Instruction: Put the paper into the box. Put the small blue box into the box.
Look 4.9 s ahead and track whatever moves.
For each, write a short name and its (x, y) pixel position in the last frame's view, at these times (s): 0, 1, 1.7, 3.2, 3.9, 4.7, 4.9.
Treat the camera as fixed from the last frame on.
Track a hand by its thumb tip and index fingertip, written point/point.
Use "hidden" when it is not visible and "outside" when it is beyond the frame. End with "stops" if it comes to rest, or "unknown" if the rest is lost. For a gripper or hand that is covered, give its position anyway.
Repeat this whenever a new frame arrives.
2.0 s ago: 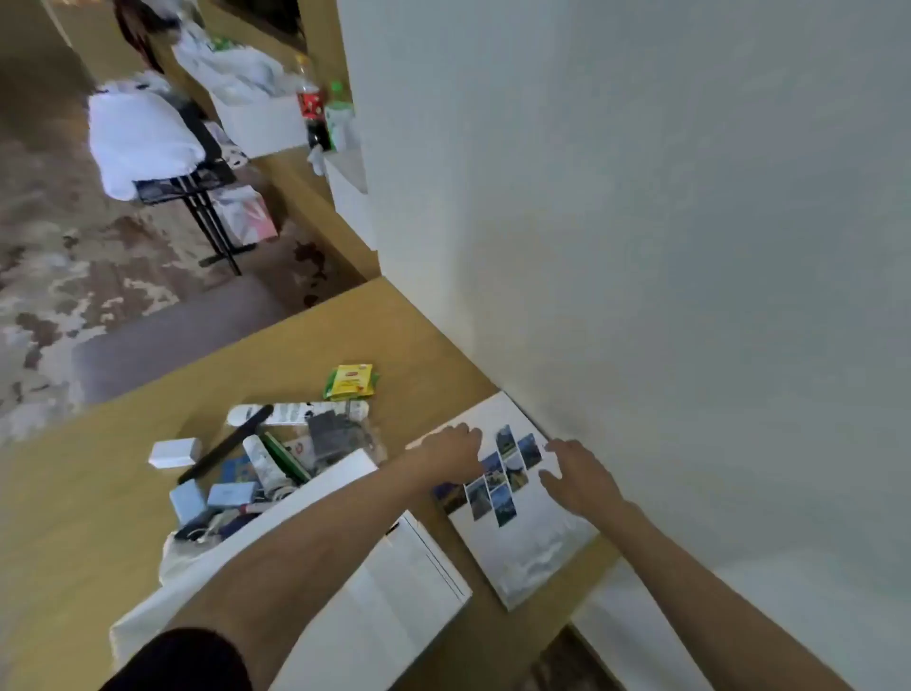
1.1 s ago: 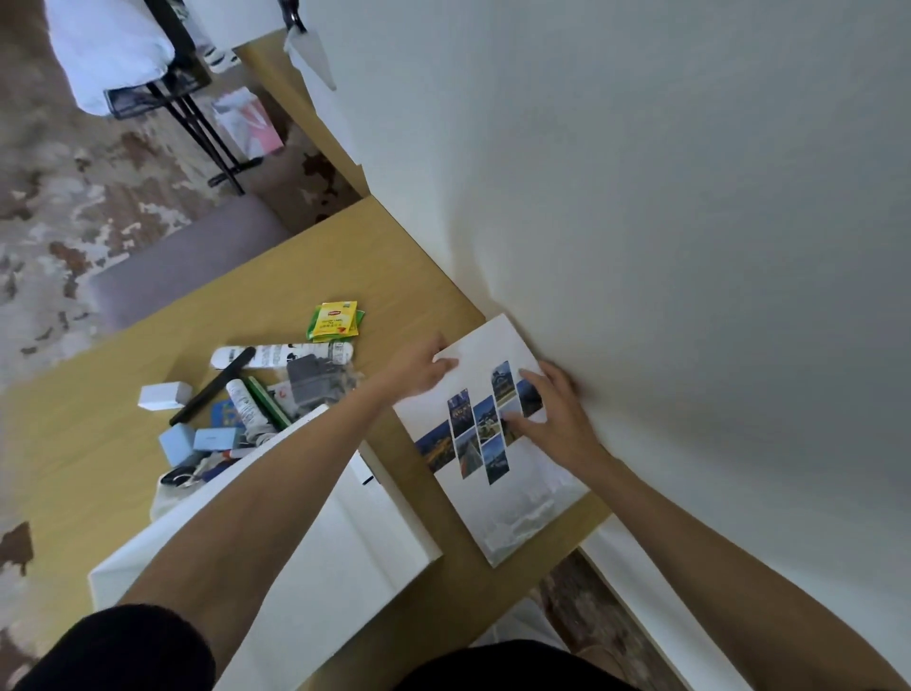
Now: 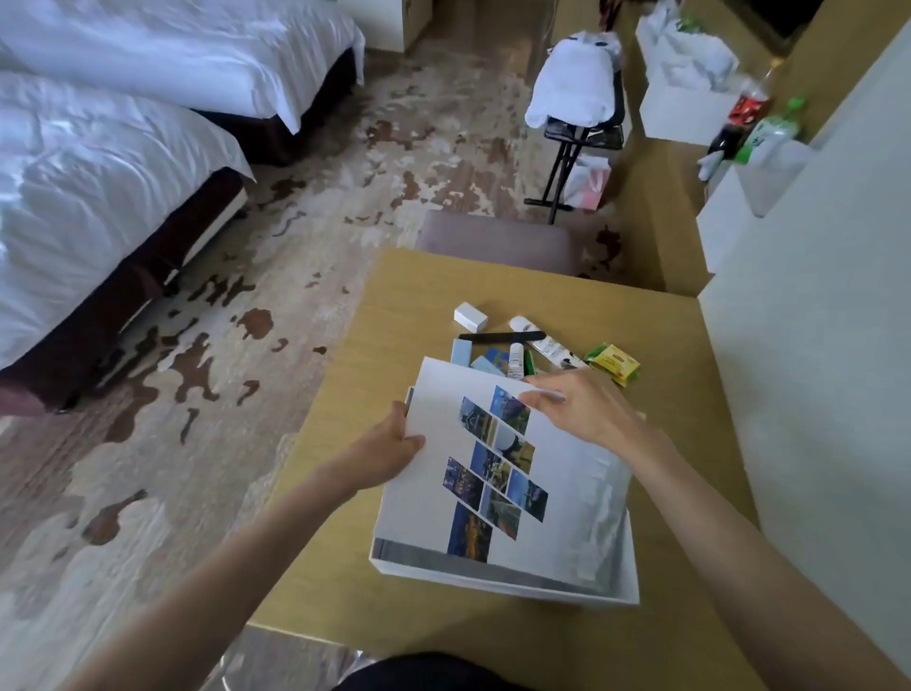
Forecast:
white paper booklet with photo collage: (501, 477) (496, 511) stops
small light blue box: (461, 352) (461, 352) (461, 352) (473, 353) (442, 533) (425, 532) (425, 532)
small light blue box: (487, 366) (487, 366) (487, 366) (518, 371) (510, 448) (516, 447) (503, 464)
left hand: (420, 432)/(413, 418) (457, 467)/(475, 435) (471, 385)/(484, 375) (472, 352)/(465, 353) (437, 539)/(445, 503) (497, 453)/(494, 450) (478, 449)/(487, 453)
right hand: (522, 394)/(525, 375) (529, 470)/(512, 442) (543, 373)/(537, 374) (519, 355)/(509, 355) (512, 438)/(507, 434) (523, 428)/(519, 434) (505, 445)/(504, 446)

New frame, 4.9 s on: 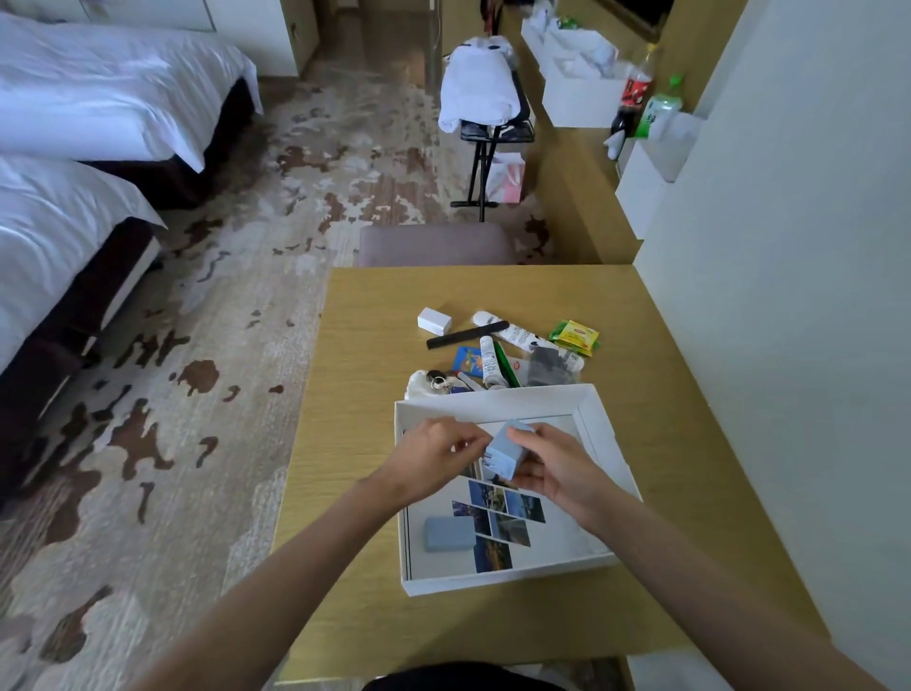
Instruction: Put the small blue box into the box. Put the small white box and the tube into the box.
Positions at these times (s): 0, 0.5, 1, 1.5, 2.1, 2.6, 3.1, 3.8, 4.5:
small light blue box: (450, 533) (465, 528) (458, 535) (441, 565) stops
small light blue box: (507, 450) (512, 502) (497, 529) (492, 560) stops
small white box: (434, 321) (434, 321) (434, 321) (434, 321) (434, 321) (447, 325) (425, 320) (538, 516) (541, 547)
white tube with black cap: (490, 362) (490, 362) (490, 362) (490, 362) (490, 362) (488, 358) (479, 338) (561, 459) (545, 510)
left hand: (482, 440)/(491, 443) (478, 550)/(481, 510) (450, 556)/(460, 506) (451, 526)/(456, 519) (429, 366)/(437, 366) (432, 322)/(444, 302) (439, 328)/(425, 316) (557, 538)/(537, 506) (518, 545)/(527, 537)
right hand: (506, 431)/(504, 432) (504, 501)/(500, 471) (494, 546)/(491, 517) (499, 542)/(485, 531) (506, 357)/(499, 353) (486, 347)/(496, 346) (470, 341)/(482, 343) (569, 477)/(565, 470) (563, 530)/(552, 514)

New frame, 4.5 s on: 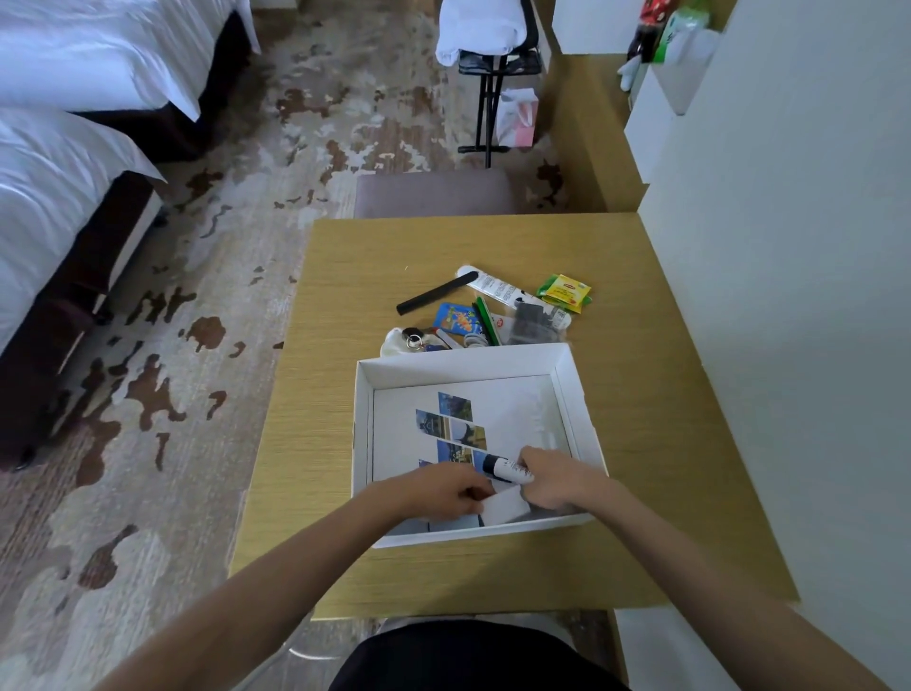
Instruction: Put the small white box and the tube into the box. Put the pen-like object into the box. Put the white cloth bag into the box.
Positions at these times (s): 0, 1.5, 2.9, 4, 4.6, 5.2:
white tube with black cap: (510, 470) (469, 455) stops
white and red pen-like stick: (448, 339) (448, 339) (476, 445) (481, 485) stops
keychain with blue, black and red pieces: (423, 339) (423, 339) (437, 363) (435, 477) stops
white cloth bag: (397, 343) (397, 343) (397, 343) (397, 343) (398, 341) (456, 277)
left hand: (480, 504)/(492, 496) (424, 332)/(433, 323) (450, 361)/(446, 370) (351, 318)/(365, 316) (379, 340)/(379, 342) (401, 317)/(395, 322)
right hand: (527, 490)/(519, 474) (480, 305)/(479, 312) (487, 444)/(479, 448) (405, 332)/(392, 328) (415, 328)/(406, 333) (473, 280)/(471, 287)

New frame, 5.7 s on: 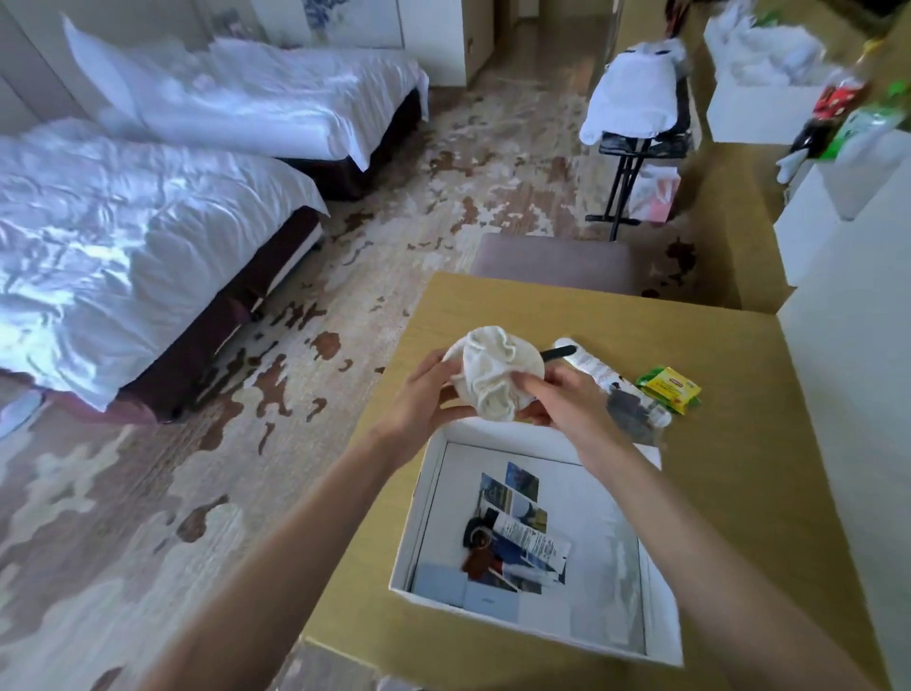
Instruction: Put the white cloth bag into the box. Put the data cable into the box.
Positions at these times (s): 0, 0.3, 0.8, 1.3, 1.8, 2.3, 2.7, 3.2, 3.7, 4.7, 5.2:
white tube with black cap: (528, 539) (528, 539) (528, 539) (528, 539) (528, 539) (521, 538) (546, 554) stops
keychain with blue, black and red pieces: (487, 549) (487, 549) (487, 549) (487, 549) (487, 549) (493, 558) (504, 561) stops
white cloth bag: (495, 372) (477, 400) (490, 483) (486, 478) (468, 476) (475, 471) stops
round white pad with cartoon face: (455, 365) (464, 389) (478, 428) (491, 465) (475, 458) stops
coiled white data cable: (556, 416) (556, 416) (556, 416) (556, 416) (556, 416) (556, 416) (556, 416) (556, 416) (559, 423) (673, 404) (682, 405)
coiled white data cable: hidden hidden hidden hidden hidden hidden hidden hidden (567, 447) (581, 446) (576, 420)
left hand: (462, 360)/(475, 359) (463, 384)/(467, 380) (456, 473)/(471, 451) (443, 470)/(452, 462) (429, 456)/(441, 458) (475, 542)/(476, 530) (513, 510)/(509, 510) (524, 382)/(526, 380) (527, 408)/(533, 406) (575, 442)/(580, 435) (571, 430)/(565, 416)
right hand: (510, 376)/(517, 386) (487, 404)/(501, 415) (507, 440)/(482, 469) (492, 469)/(493, 449) (470, 458)/(494, 447) (523, 548)/(525, 531) (550, 498)/(551, 484) (568, 409)/(571, 389) (554, 426)/(562, 416) (692, 396)/(680, 388) (694, 390)/(684, 383)

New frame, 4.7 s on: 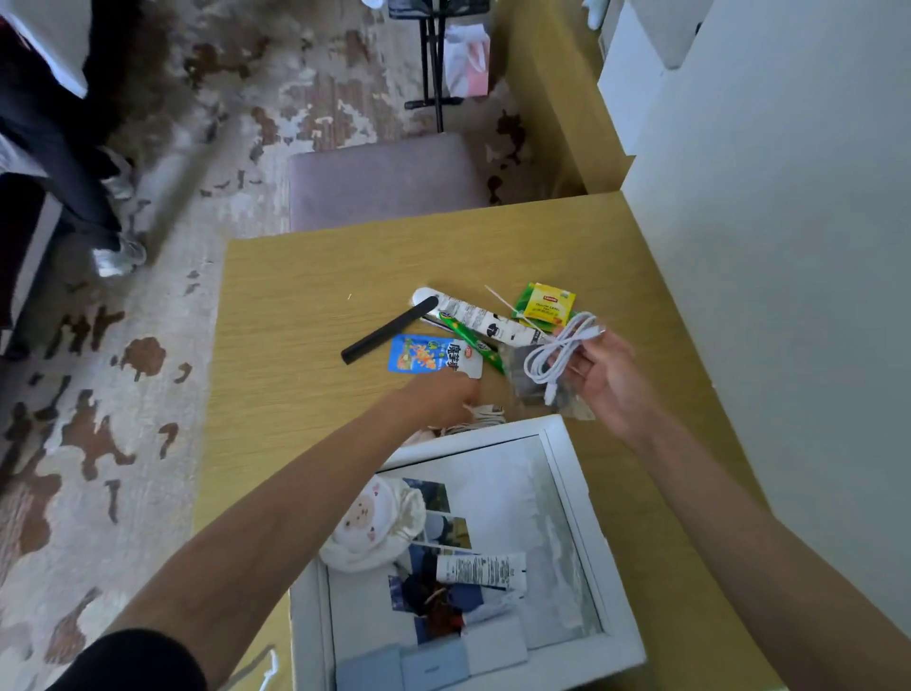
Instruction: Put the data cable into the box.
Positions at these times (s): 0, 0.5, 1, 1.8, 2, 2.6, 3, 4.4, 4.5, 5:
coiled white data cable: (559, 352) (570, 354) (520, 395) (455, 488) (463, 488) (463, 475) stops
coiled white data cable: (477, 415) (463, 390) (400, 400) (374, 521) (392, 531) (448, 487) (446, 497) stops
coiled white data cable: (487, 420) (487, 420) hidden hidden hidden hidden hidden (478, 329) (485, 330) (497, 487)
white rounded earbud case: (419, 437) hidden hidden hidden hidden hidden hidden (407, 446) (410, 443) (390, 388)
left hand: (469, 415)/(471, 401) (460, 405)/(449, 392) (408, 425)/(381, 409) (371, 542)/(366, 500) (390, 547)/(388, 504) (466, 522)/(463, 491) (447, 524)/(447, 488) (415, 441)/(417, 424) (412, 439)/(422, 430) (407, 391)/(387, 375)
right hand: (577, 336)/(562, 329) (578, 333)/(567, 330) (516, 412)/(491, 375) (473, 515)/(445, 483) (464, 500)/(462, 490) (512, 483)/(491, 467) (509, 478)/(494, 459) (475, 342)/(476, 342) (482, 346)/(477, 340) (496, 517)/(505, 494)

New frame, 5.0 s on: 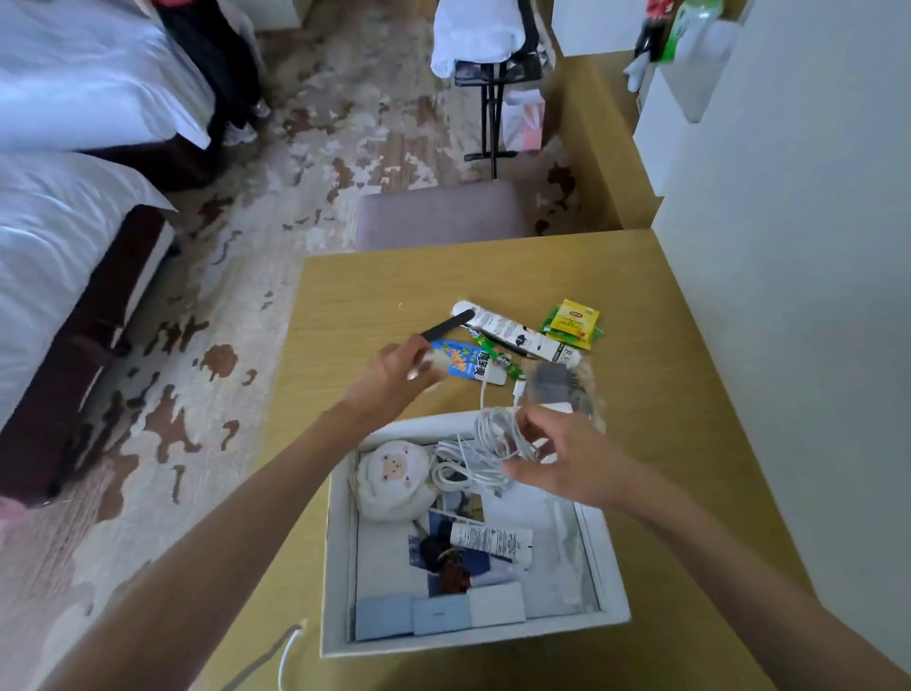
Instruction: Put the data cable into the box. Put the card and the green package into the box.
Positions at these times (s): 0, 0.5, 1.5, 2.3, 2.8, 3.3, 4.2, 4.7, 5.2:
coiled white data cable: (503, 436) (457, 485) (450, 494) (436, 496) (456, 486) (475, 477) (480, 506) stops
white rounded earbud case: (426, 365) (389, 514) (401, 555) stops
long green snack package: (497, 355) (497, 355) (497, 355) (497, 355) (497, 355) (497, 355) (497, 355) (488, 345) (499, 322)
left hand: (439, 369)/(425, 356) (411, 518)/(393, 501) (444, 498)/(458, 488) (436, 508)/(436, 504) (450, 482)/(457, 474) (455, 512)/(463, 466) (421, 360)/(442, 364) (463, 371)/(468, 336) (440, 353)/(439, 343)
right hand: (501, 468)/(510, 450) (480, 529)/(477, 504) (453, 497)/(464, 490) (484, 460)/(510, 454) (481, 474)/(531, 419) (495, 503)/(504, 499) (500, 358)/(499, 342) (496, 357)/(504, 351) (495, 339)/(493, 334)

